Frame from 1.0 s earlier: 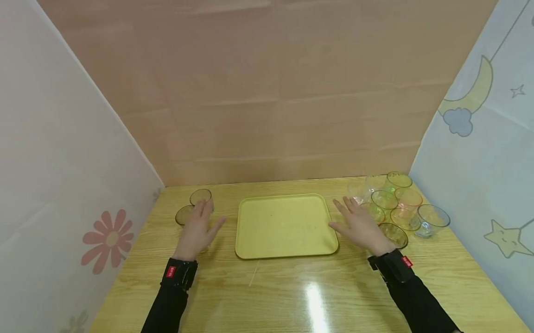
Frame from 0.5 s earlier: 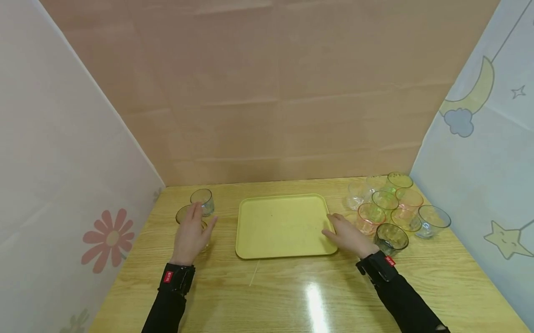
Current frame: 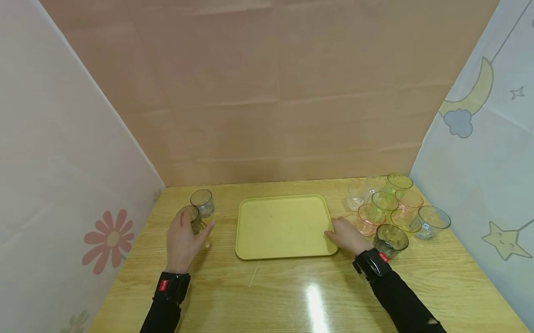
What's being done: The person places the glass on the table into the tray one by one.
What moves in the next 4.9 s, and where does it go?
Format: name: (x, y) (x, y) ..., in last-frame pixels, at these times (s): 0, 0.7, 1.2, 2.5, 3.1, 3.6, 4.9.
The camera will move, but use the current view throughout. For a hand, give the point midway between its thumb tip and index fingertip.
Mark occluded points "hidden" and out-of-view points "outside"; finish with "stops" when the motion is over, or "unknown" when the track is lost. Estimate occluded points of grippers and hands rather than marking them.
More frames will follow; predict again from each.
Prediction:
yellow glass: (204, 239) (204, 239) (204, 234) (222, 221) (225, 213) (231, 207) (243, 200)
left hand: (203, 222) (200, 235) (205, 234) (230, 219) (233, 211) (240, 206) (251, 199)

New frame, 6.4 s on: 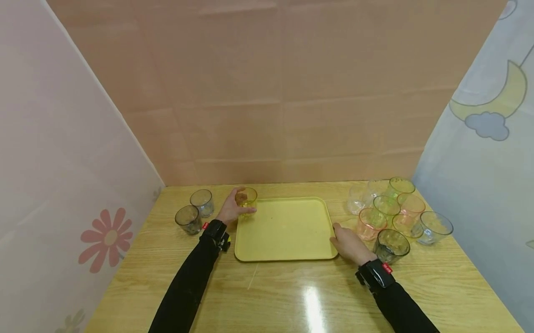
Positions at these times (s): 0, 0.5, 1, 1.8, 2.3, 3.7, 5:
left hand: (253, 199) (249, 197) (246, 193) (233, 197) (221, 201) (189, 214) (189, 218)

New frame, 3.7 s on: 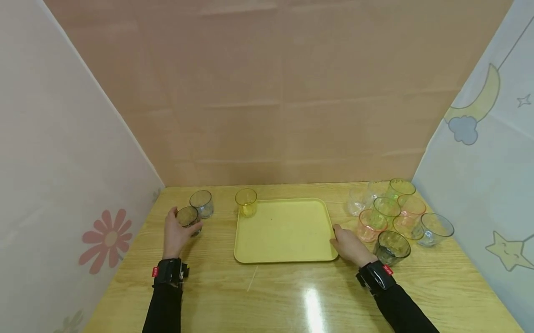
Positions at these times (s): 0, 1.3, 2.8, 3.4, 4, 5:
dark smoky glass: (189, 220) (186, 221) (196, 216) (211, 218) (229, 217) (242, 219)
left hand: (188, 215) (188, 218) (201, 213) (217, 215) (235, 215) (248, 220)

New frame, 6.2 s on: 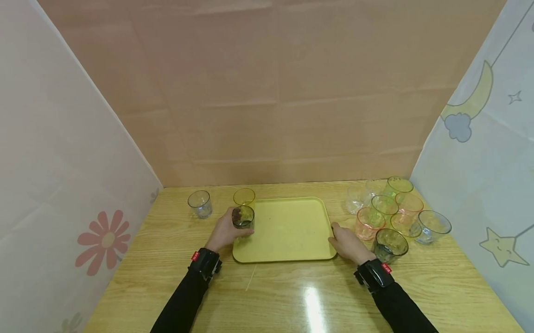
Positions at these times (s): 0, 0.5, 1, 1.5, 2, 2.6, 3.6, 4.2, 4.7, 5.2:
blue-gray glass: (200, 203) (200, 203) (200, 203) (200, 203) (200, 203) (200, 204) (198, 207) (201, 209) (208, 216) (208, 221)
left hand: (249, 222) (248, 220) (234, 210) (210, 203) (195, 200) (197, 201) (200, 204) (205, 203) (212, 211) (214, 216)

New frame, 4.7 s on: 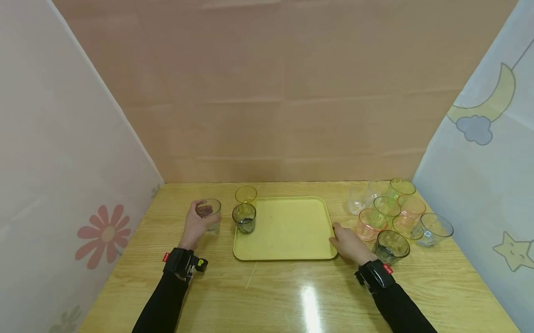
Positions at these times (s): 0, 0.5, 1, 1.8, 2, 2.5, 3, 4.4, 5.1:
blue-gray glass: (209, 214) (209, 218) (213, 224) (228, 232) (234, 235) (241, 240) stops
left hand: (213, 209) (215, 213) (220, 218) (236, 230) (243, 235) (249, 246) (250, 247) (234, 231) (228, 224)

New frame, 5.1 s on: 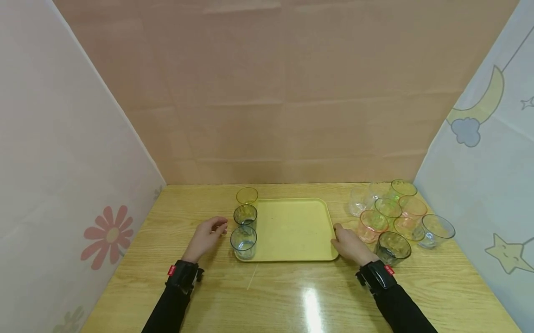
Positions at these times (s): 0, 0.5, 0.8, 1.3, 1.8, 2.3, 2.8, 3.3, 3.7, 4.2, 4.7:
dark smoky glass: (392, 249) (392, 249) (392, 249) (392, 249) (392, 249) (392, 249) (388, 248) (386, 249) (384, 249) (381, 248) (381, 240)
left hand: (229, 225) (237, 234) (237, 235) (238, 236) stops
right hand: (339, 238) (338, 239) (337, 235) (340, 221) (355, 216) (381, 219) (390, 231) (384, 238) (385, 239) (383, 244) (382, 233)

